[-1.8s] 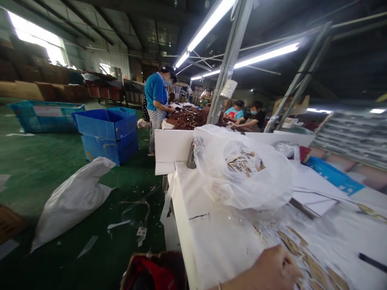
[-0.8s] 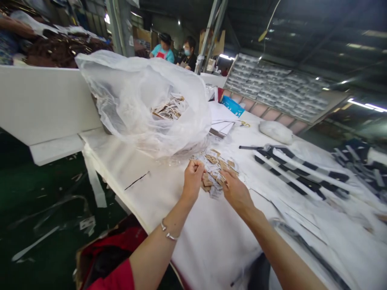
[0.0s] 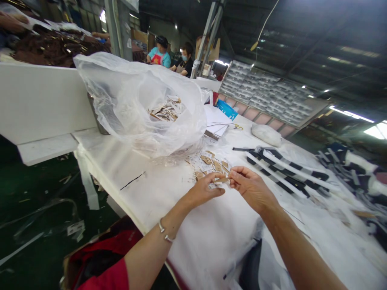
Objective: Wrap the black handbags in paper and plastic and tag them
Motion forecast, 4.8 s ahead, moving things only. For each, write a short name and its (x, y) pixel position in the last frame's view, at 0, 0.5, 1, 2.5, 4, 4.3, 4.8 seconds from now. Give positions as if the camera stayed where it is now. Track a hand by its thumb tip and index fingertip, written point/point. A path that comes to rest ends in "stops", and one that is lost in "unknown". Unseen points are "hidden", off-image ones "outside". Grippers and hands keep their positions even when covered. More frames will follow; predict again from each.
black handbag wrapped in paper and plastic: (257, 264) (257, 264) (257, 264) (257, 264) outside outside outside
brown hang tag with string: (220, 180) (223, 184) (212, 201) (215, 213) hidden hidden hidden
left hand: (224, 189)/(224, 179) (227, 189)/(230, 186) (220, 182)/(218, 178) (229, 202)/(226, 203) (256, 224)/(262, 225) (258, 219)/(263, 218) (261, 229)/(261, 229)
right hand: (232, 172)/(233, 173) (233, 179)/(234, 178) (230, 183)/(231, 183) (236, 182)/(233, 192) (265, 241)/(263, 239) (265, 243)/(262, 243) (265, 238)/(267, 243)

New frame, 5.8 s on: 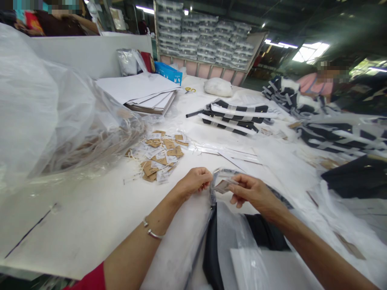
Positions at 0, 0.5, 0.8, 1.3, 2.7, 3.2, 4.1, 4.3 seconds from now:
brown hang tag with string: (223, 186) (211, 197) (211, 193) (212, 184) (215, 189) (212, 174) (207, 176) (207, 177)
left hand: (213, 180)/(211, 182) (215, 186)/(214, 188) (217, 189)/(219, 192) (213, 183)/(215, 176) (217, 186)/(210, 185) (214, 167)/(205, 168) (203, 158)/(196, 162) (207, 162)/(197, 164)
right hand: (228, 187)/(228, 189) (207, 193)/(214, 196) (209, 192)/(213, 189) (220, 181)/(221, 183) (217, 184)/(221, 182) (214, 189)/(212, 185) (302, 189)/(294, 187) (314, 196)/(307, 193)

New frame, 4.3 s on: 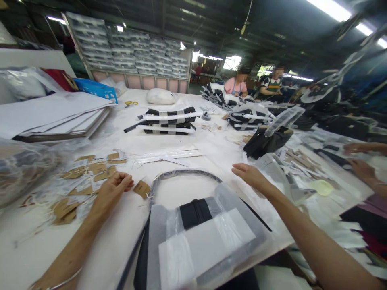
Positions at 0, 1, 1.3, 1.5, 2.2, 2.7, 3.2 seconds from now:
brown hang tag with string: (142, 189) (134, 191) (136, 188) (134, 187) (132, 190) (129, 191) (130, 193)
right hand: (232, 169)/(231, 168) (227, 160)/(230, 152) (253, 162)/(251, 161) (251, 179)/(252, 177) (204, 162)/(204, 165) (184, 162)/(182, 164) (184, 161)/(182, 164)

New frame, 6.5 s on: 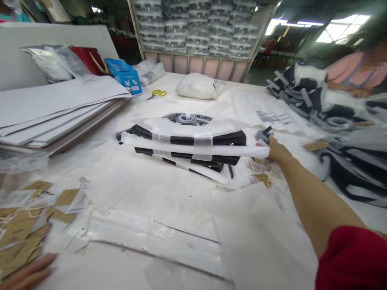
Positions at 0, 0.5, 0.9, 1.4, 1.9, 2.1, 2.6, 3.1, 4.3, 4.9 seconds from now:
coiled black strap in plastic: (264, 137) (281, 134) (288, 199) hidden outside outside outside outside outside outside
narrow paper strip: hidden hidden (329, 187) hidden outside outside outside outside hidden hidden
right hand: (258, 145)/(271, 138) (271, 140)/(275, 140) (282, 241)/(281, 234) unknown

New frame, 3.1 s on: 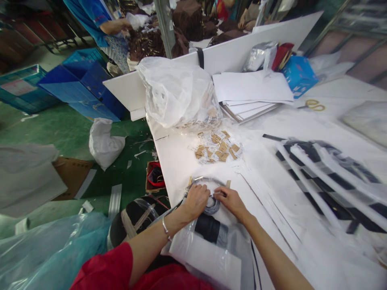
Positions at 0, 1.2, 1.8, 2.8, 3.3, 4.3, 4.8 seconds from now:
coiled black strap in plastic: (210, 202) (207, 190) (205, 189) (205, 188) (206, 187) (216, 191) (219, 192)
narrow paper strip: (227, 185) (231, 196) (214, 192) (208, 206) (208, 194) (220, 185) (223, 183)
left hand: (208, 196)/(208, 197) (203, 184)/(205, 182) (202, 183)/(203, 181) (201, 184)/(203, 181) (204, 184)/(207, 179) (220, 181)/(215, 183) (221, 181)/(220, 185)
right hand: (217, 194)/(217, 194) (224, 188)/(210, 188) (217, 186)/(207, 184) (206, 202)/(201, 199) (208, 186)/(205, 186) (223, 193)/(218, 190) (227, 191)/(222, 195)

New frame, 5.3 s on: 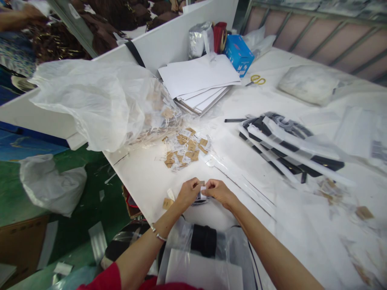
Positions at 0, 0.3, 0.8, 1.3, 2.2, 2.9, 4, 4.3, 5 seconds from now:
black handbag wrapped in paper and plastic: (204, 253) (204, 253) (204, 253) (204, 253) (199, 246) (204, 245) (210, 252) (210, 253) (210, 249)
coiled black strap in plastic: (200, 197) (200, 199) (203, 201) (202, 203) (207, 200) (217, 202) (213, 201) stops
narrow paper strip: (203, 192) (204, 194) (206, 196) (206, 199) (207, 192) (219, 196) stops
left hand: (200, 186)/(198, 190) (204, 190)/(201, 190) (205, 199)/(204, 194) (204, 196)/(204, 196) (208, 194)/(205, 192) (223, 202)/(215, 190) (220, 205)/(215, 193) stops
right hand: (203, 193)/(207, 190) (204, 194)/(209, 191) (208, 195)/(208, 187) (210, 193)/(206, 195) (255, 246)/(247, 240) outside outside (233, 228)/(230, 221) (220, 203)/(225, 202)

